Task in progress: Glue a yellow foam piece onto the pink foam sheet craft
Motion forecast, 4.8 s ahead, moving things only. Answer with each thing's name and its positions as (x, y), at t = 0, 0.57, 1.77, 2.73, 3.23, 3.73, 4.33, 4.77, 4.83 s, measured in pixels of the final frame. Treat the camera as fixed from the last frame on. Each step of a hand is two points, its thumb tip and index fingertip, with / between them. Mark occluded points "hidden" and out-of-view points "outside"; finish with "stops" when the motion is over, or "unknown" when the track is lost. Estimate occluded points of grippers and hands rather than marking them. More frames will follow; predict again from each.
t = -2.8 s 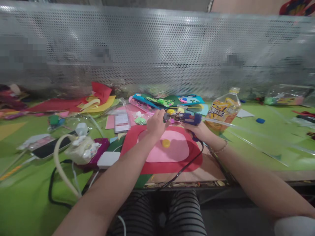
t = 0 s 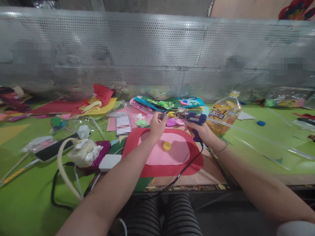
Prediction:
blue hot glue gun: (195, 118) (191, 121) (189, 123) stops
left hand: (167, 116)/(164, 116) (165, 114)/(166, 121) stops
right hand: (186, 123)/(187, 129) (182, 127)/(186, 133) (180, 127)/(184, 131) stops

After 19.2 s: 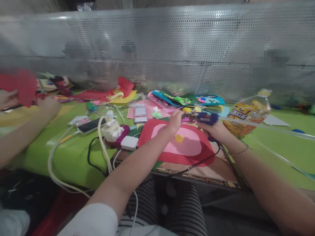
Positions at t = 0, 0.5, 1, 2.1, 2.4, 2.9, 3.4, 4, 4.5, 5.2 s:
right hand: (196, 124)/(200, 129) (199, 122)/(201, 128) (195, 124)/(198, 128) (195, 124)/(198, 128) (196, 124)/(195, 125) (196, 123)/(198, 126) (195, 126)/(199, 128) (195, 124)/(200, 128) (196, 125)/(195, 125) (195, 125)/(194, 126)

